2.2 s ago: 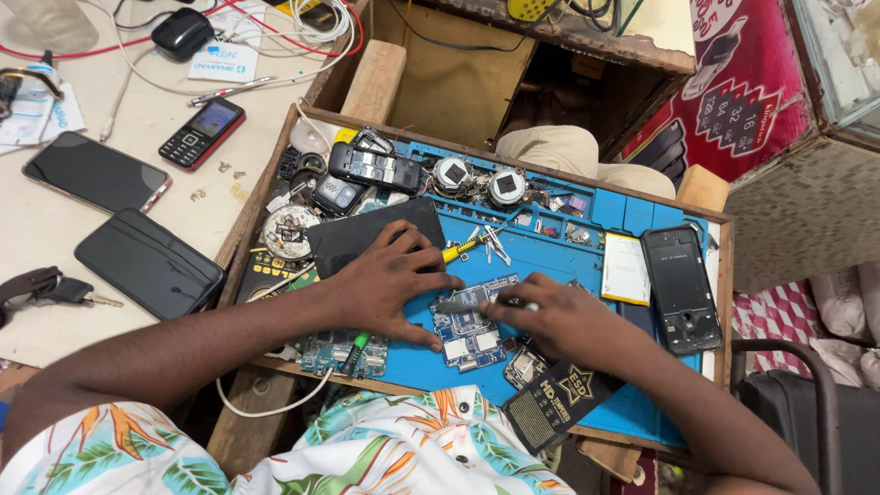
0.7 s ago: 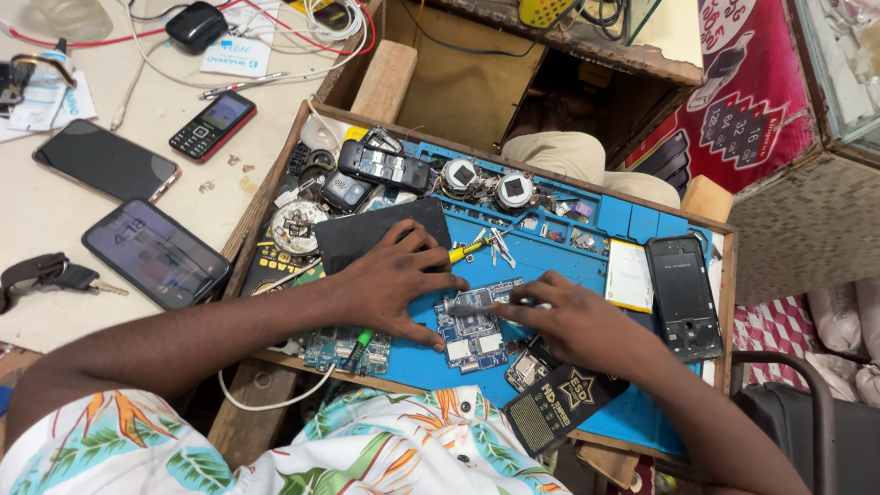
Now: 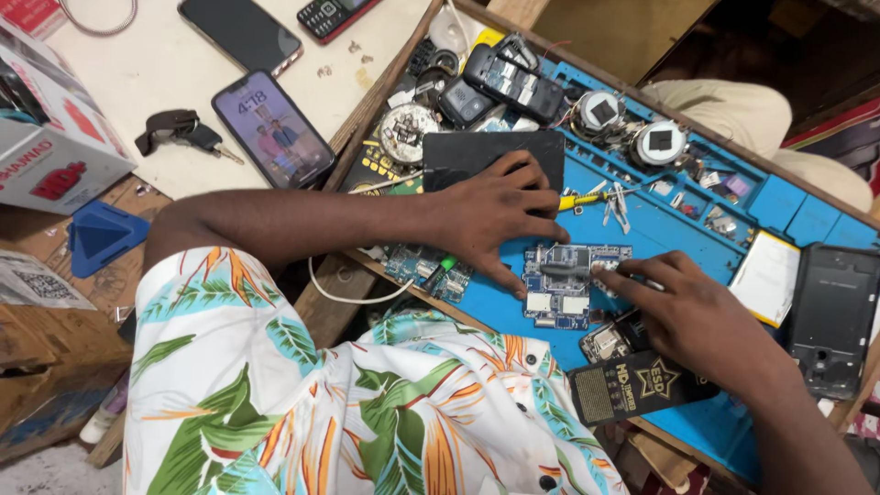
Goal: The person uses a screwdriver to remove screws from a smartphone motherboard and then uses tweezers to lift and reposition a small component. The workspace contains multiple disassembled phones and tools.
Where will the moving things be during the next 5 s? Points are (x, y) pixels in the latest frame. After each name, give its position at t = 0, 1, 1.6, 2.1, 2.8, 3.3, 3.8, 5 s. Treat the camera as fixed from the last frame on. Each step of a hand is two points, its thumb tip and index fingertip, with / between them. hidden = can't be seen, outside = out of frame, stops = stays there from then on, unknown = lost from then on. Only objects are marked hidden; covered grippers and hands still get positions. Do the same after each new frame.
grey and white toothbrush: (575, 271) (555, 286) (565, 284) (566, 289) (548, 288) (556, 298) (571, 283) (564, 295)
right hand: (648, 323)/(589, 266) (634, 333)/(572, 294) (646, 337)/(585, 288) (632, 331)/(585, 292) (621, 337)/(570, 293) (627, 346)/(576, 301) (634, 327)/(585, 286) (623, 331)/(578, 299)

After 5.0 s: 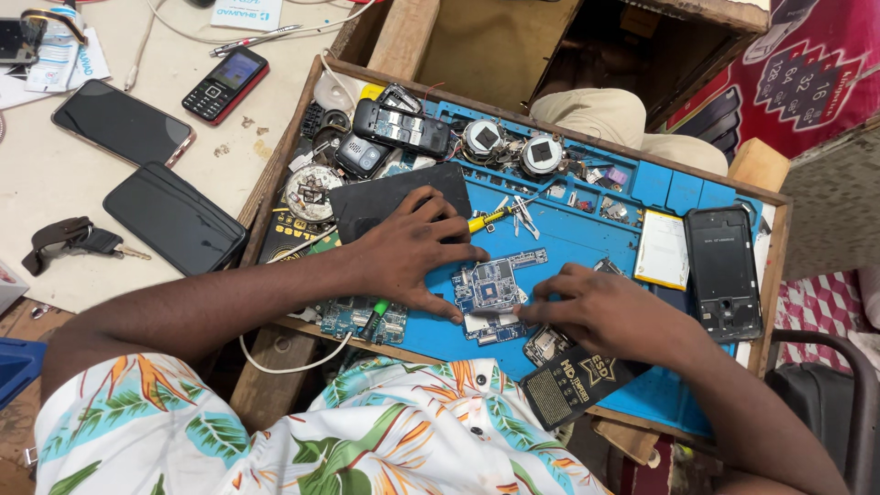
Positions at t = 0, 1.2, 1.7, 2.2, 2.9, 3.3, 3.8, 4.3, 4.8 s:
grey and white toothbrush: (500, 311) (487, 313) (496, 302) (489, 286) (490, 280) (495, 281) (505, 269) (521, 265) (496, 277)
right hand: (560, 330)/(513, 312) (561, 340)/(505, 311) (562, 325)/(508, 299) (557, 317)/(505, 288) (565, 310)/(506, 279) (565, 310)/(508, 276) (581, 298)/(526, 266) (586, 284)/(533, 258) (570, 303)/(515, 273)

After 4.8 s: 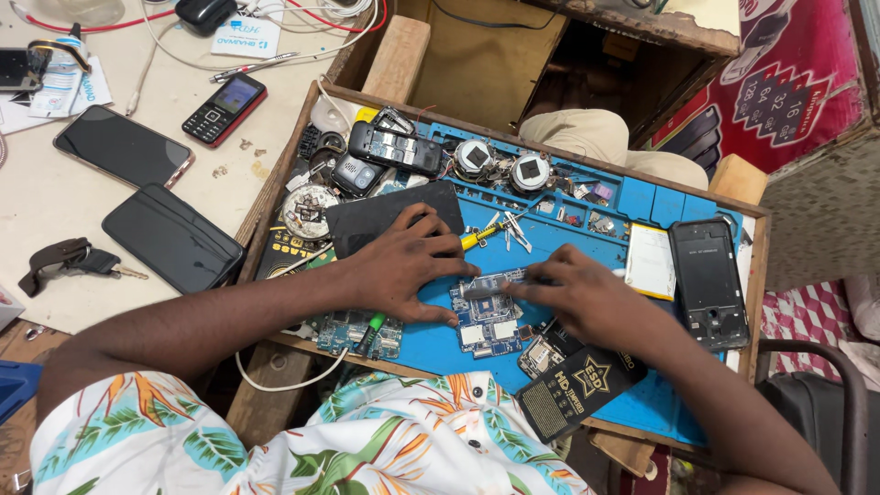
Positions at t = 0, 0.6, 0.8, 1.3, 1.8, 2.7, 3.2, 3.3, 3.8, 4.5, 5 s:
grey and white toothbrush: (491, 292) (478, 298) (476, 307) (486, 316) (476, 311) (490, 328) (482, 317) (488, 322) (480, 297) (492, 289) (489, 285)
right hand: (564, 317)/(510, 287) (545, 323)/(497, 296) (535, 331)/(494, 304) (546, 334)/(493, 315) (543, 337)/(487, 308) (551, 342)/(498, 326) (546, 333)/(499, 314) (550, 336)/(496, 318) (541, 327)/(494, 297) (553, 316)/(498, 289) (553, 310)/(502, 284)

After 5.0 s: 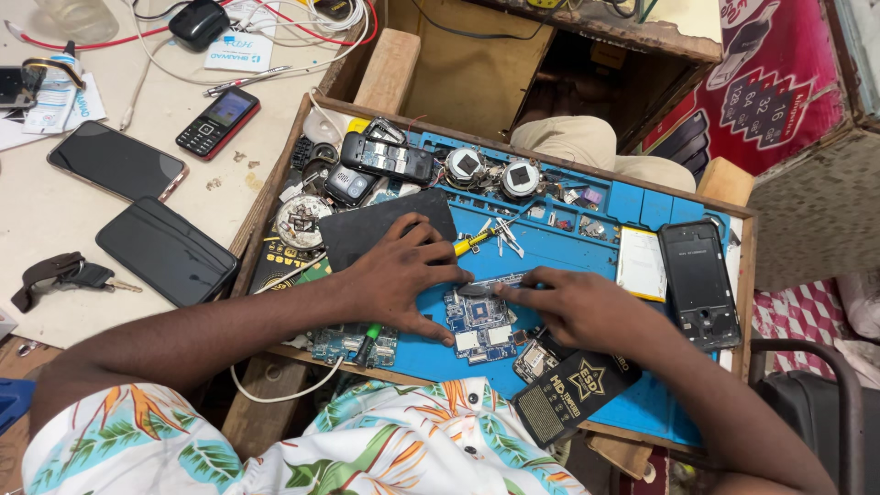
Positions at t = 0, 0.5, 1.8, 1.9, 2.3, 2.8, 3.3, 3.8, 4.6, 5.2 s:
grey and white toothbrush: (485, 290) (514, 275) (484, 301) (475, 315) (468, 320) (473, 327) (476, 308) (480, 298) (528, 268) (553, 266)
right hand: (549, 314)/(498, 289) (571, 302)/(523, 277) (543, 327)/(490, 305) (543, 329)/(491, 310) (529, 338)/(482, 319) (533, 344)/(479, 326) (541, 325)/(492, 305) (544, 322)/(492, 295) (591, 279)/(549, 264) (614, 273)/(560, 258)

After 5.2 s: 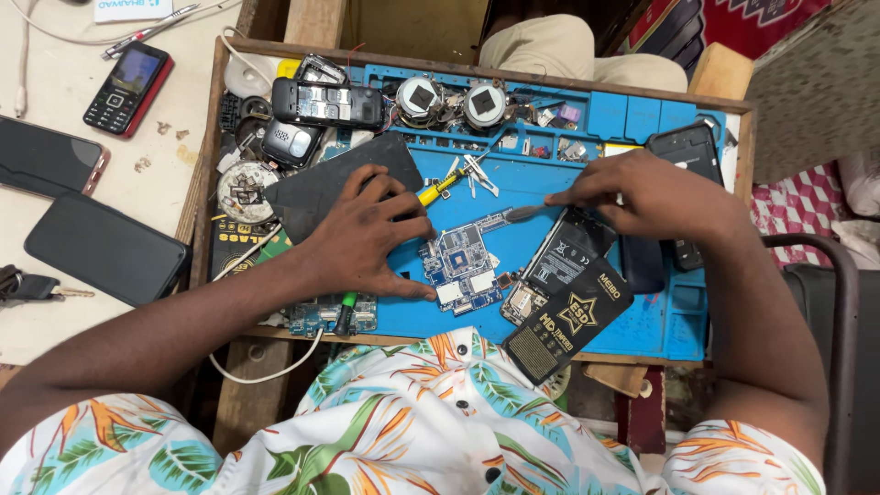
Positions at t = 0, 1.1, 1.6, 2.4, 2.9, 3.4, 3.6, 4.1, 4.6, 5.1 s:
grey and white toothbrush: (532, 210) (445, 274) (467, 301) (472, 245) (489, 237) (492, 227) (509, 222) (483, 238) (468, 246) (500, 226)
right hand: (599, 212)/(539, 201) (512, 286)/(455, 273) (531, 304)/(476, 301) (539, 261)/(484, 244) (554, 249)/(502, 235) (563, 237)/(511, 220) (579, 232)/(525, 214) (556, 248)/(500, 232) (541, 255)/(486, 240) (566, 231)/(511, 219)

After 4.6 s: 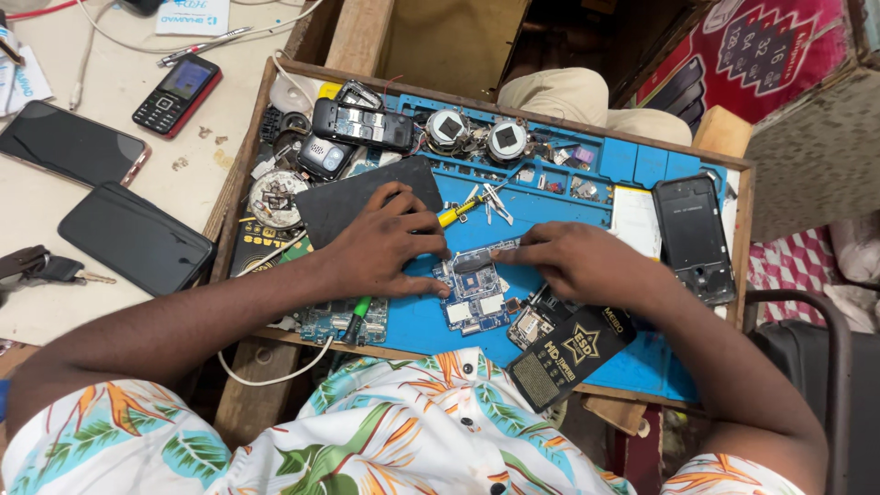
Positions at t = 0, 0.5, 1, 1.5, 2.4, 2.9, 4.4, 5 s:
grey and white toothbrush: (483, 261) (514, 245) (515, 240) (487, 260) (485, 300) (536, 204) (533, 286) (533, 286)
yellow and black screwdriver: (450, 216) (450, 216) (450, 216) (450, 216) (450, 216) (449, 220) (438, 194) (454, 206)
bunch of metal screwdriver bits: (488, 202) (488, 202) (488, 202) (488, 202) (488, 202) (488, 202) (478, 177) (509, 191)
left hand: (444, 299)/(435, 258) (442, 300)/(434, 254) (440, 297)/(430, 254) (439, 298)/(430, 252) (439, 299)/(430, 254) (427, 251)/(442, 234) (430, 227)/(417, 239) (436, 233)/(419, 242)
right hand: (553, 274)/(501, 257) (577, 253)/(526, 238) (573, 244)/(522, 229) (557, 265)/(504, 253) (555, 304)/(501, 296) (580, 213)/(564, 201) (490, 231)/(490, 214) (518, 192)/(506, 203)

